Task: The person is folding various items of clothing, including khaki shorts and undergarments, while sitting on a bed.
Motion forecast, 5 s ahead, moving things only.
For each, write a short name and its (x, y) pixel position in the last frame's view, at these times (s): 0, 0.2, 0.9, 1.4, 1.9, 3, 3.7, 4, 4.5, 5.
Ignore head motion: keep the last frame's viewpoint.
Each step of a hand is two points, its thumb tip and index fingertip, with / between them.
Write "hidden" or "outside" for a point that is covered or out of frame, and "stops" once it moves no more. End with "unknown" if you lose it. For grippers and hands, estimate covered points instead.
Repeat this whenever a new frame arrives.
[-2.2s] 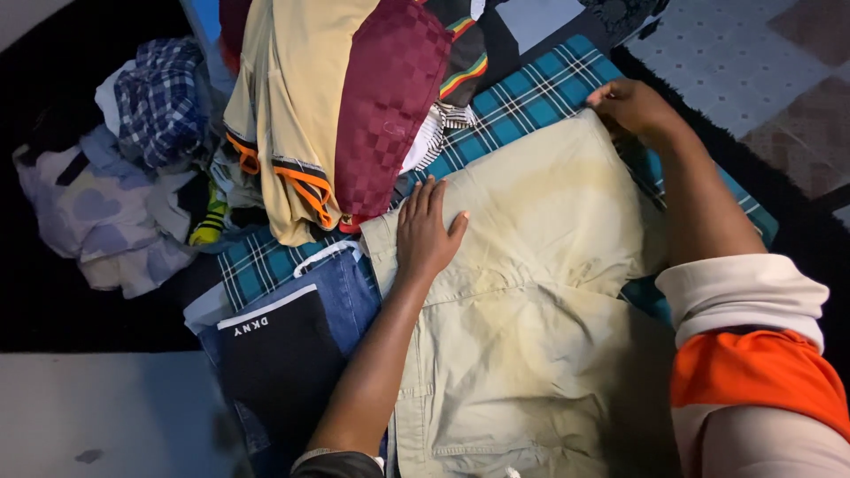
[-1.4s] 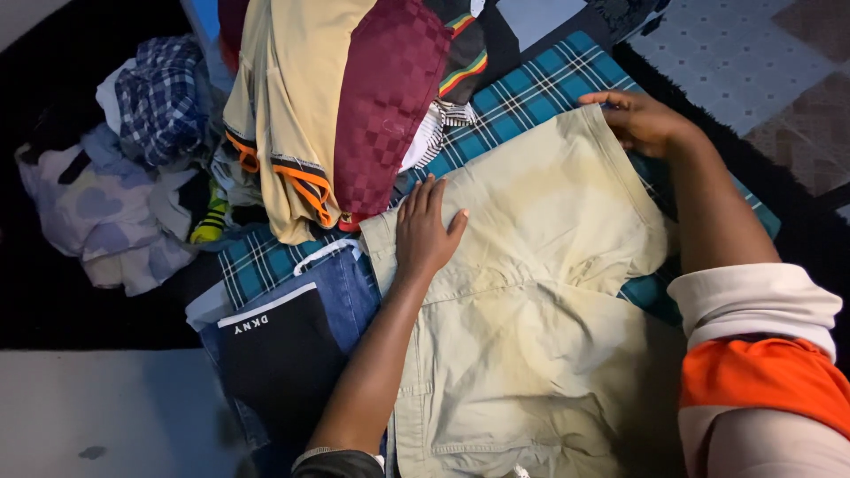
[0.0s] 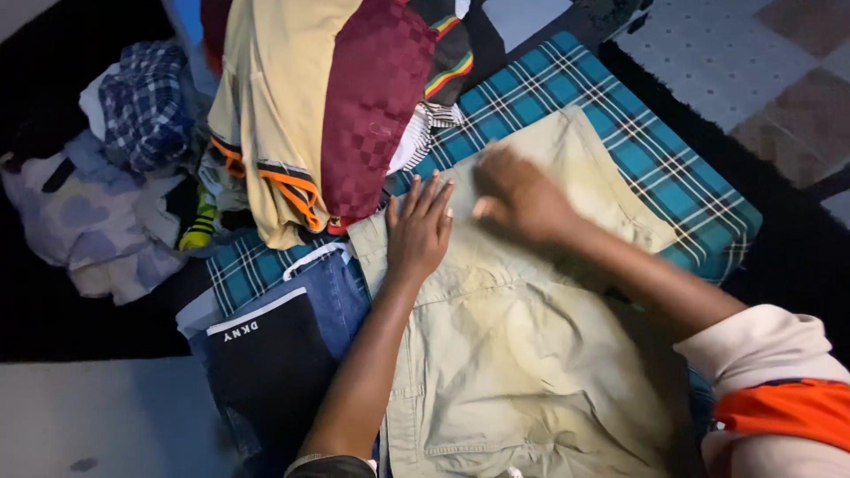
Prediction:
right hand: (491, 197)/(498, 154) (497, 208)/(512, 154) (640, 216)/(661, 204) (637, 209)/(656, 214) (656, 209)/(680, 224) (495, 246)/(509, 189) (467, 217)/(479, 164) (538, 154)/(572, 108) (505, 263)/(538, 209) (607, 306)/(651, 269)

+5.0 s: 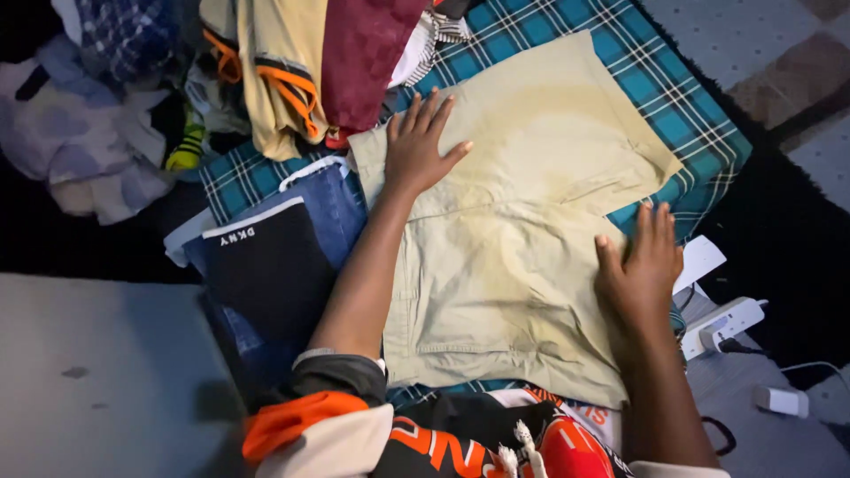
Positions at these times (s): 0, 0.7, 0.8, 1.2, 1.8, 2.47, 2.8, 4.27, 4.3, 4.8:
khaki shorts: (499, 212) (499, 203) (500, 202) (498, 200) (497, 204) (493, 222) (497, 236) (593, 214) (601, 212) outside
left hand: (466, 144)/(448, 96) (428, 352)/(430, 320) (413, 363)/(415, 332) (395, 364)/(395, 333) (381, 362)/(381, 340) (368, 356)/(351, 349) (372, 385)/(335, 372) (403, 195)/(418, 185) (400, 192)/(417, 181) (555, 403)/(510, 353)
right hand: (602, 241)/(648, 206) (624, 294)/(635, 291) (626, 293)/(634, 291) (623, 349)/(619, 330) (650, 388)/(640, 371) (715, 371)/(745, 372) (716, 374)/(721, 346) unknown

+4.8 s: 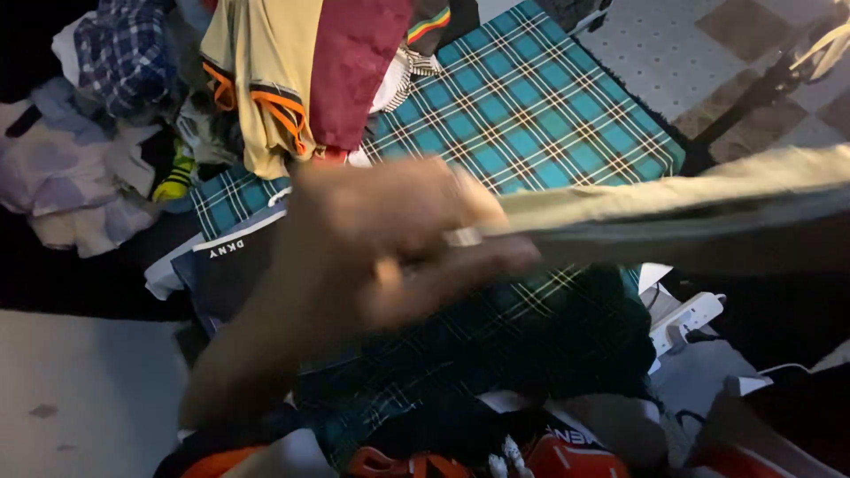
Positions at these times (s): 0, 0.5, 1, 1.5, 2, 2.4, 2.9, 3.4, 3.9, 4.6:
khaki shorts: (677, 219) (581, 223) (463, 230) (457, 238) (465, 236) (460, 240) (463, 242) (458, 237) (463, 242) (462, 253)
left hand: (513, 246)/(482, 225) (377, 336)/(379, 335) (360, 316)/(337, 305) (350, 329)/(333, 322) (398, 281)/(382, 265) (517, 218)/(520, 221) (531, 256)/(524, 239) (514, 255)/(511, 223) (373, 236)/(338, 236) (354, 245)/(328, 221)

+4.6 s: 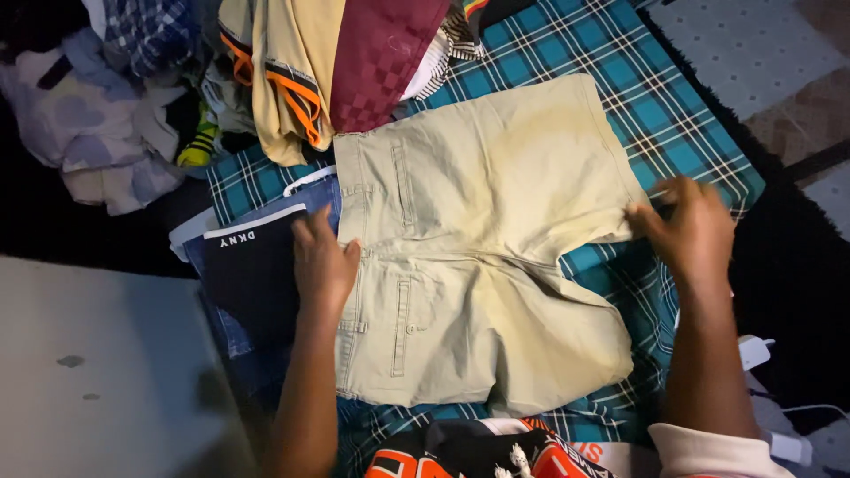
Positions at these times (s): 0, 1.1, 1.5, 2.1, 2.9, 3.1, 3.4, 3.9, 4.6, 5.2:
left hand: (360, 236)/(333, 209) (420, 214)/(389, 159) (400, 172)/(381, 140) (375, 143)/(357, 136) (393, 161)/(361, 125) (492, 211)/(495, 177) (550, 256)/(567, 256) (545, 295)/(557, 285) (599, 230)/(595, 204) (584, 93)/(590, 93)
right hand: (627, 208)/(660, 190) (513, 117)/(541, 72) (569, 83)/(579, 68) (562, 71)/(592, 63) (577, 261)/(576, 242) (624, 238)/(634, 220) (637, 227)/(638, 212) (646, 223)/(648, 221) (625, 238)/(631, 232) (634, 231)/(646, 225)

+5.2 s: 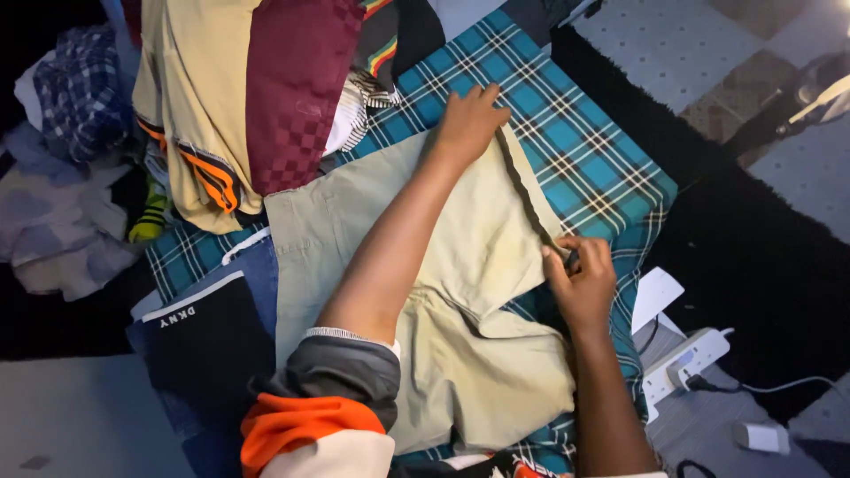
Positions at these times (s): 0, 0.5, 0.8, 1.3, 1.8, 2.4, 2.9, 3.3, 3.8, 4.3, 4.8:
khaki shorts: (418, 279) (421, 282) (422, 283) (422, 282) (430, 283) (430, 283) (430, 283) (430, 283) (430, 283) (443, 271) (435, 271)
left hand: (495, 119)/(501, 118) (493, 136)/(493, 103) (496, 133)/(486, 110) (506, 128)/(493, 91) (474, 236)/(466, 190) (351, 231)/(316, 196) (353, 238)/(314, 199) (354, 237)/(315, 197) (351, 265)/(322, 211) (351, 446)/(373, 421) (300, 423)/(317, 405)
right hand: (549, 248)/(559, 242) (558, 238)/(566, 244) (567, 232)/(578, 233) (576, 229)/(591, 223) (493, 226)/(518, 181) (418, 222)/(451, 163) (464, 142)/(493, 95) (432, 214)/(448, 158) (534, 269)/(558, 234) (504, 430)/(490, 405) (544, 378)/(536, 371)

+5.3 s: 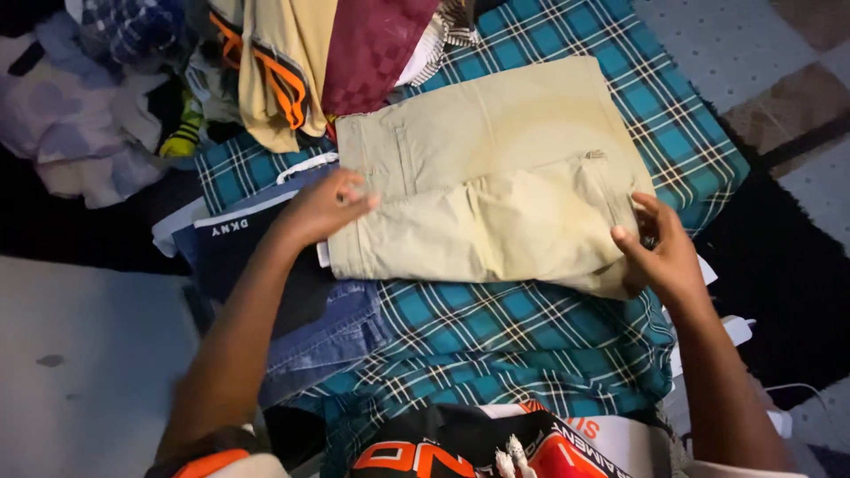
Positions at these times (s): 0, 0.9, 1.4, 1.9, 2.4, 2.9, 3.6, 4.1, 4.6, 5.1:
khaki shorts: (489, 189) (522, 140) (488, 158) (490, 161) (477, 160) (474, 161) (473, 154) (470, 165) stops
left hand: (371, 199)/(357, 179) (309, 156)/(304, 133) (368, 169)/(364, 149) (372, 177)/(348, 151) (421, 189)/(406, 149) (421, 193)/(402, 151) (422, 190)/(404, 147) (575, 221)/(568, 204) (585, 210)/(583, 196) (572, 235)/(583, 220)
right hand: (621, 227)/(638, 198) (702, 137)/(704, 127) (604, 132)/(613, 124) (606, 169)/(640, 135) (606, 197)/(615, 183) (613, 202)/(625, 199) (635, 197)/(643, 201) (642, 178)/(655, 172) (634, 230)/(632, 215) (623, 216)/(647, 202)

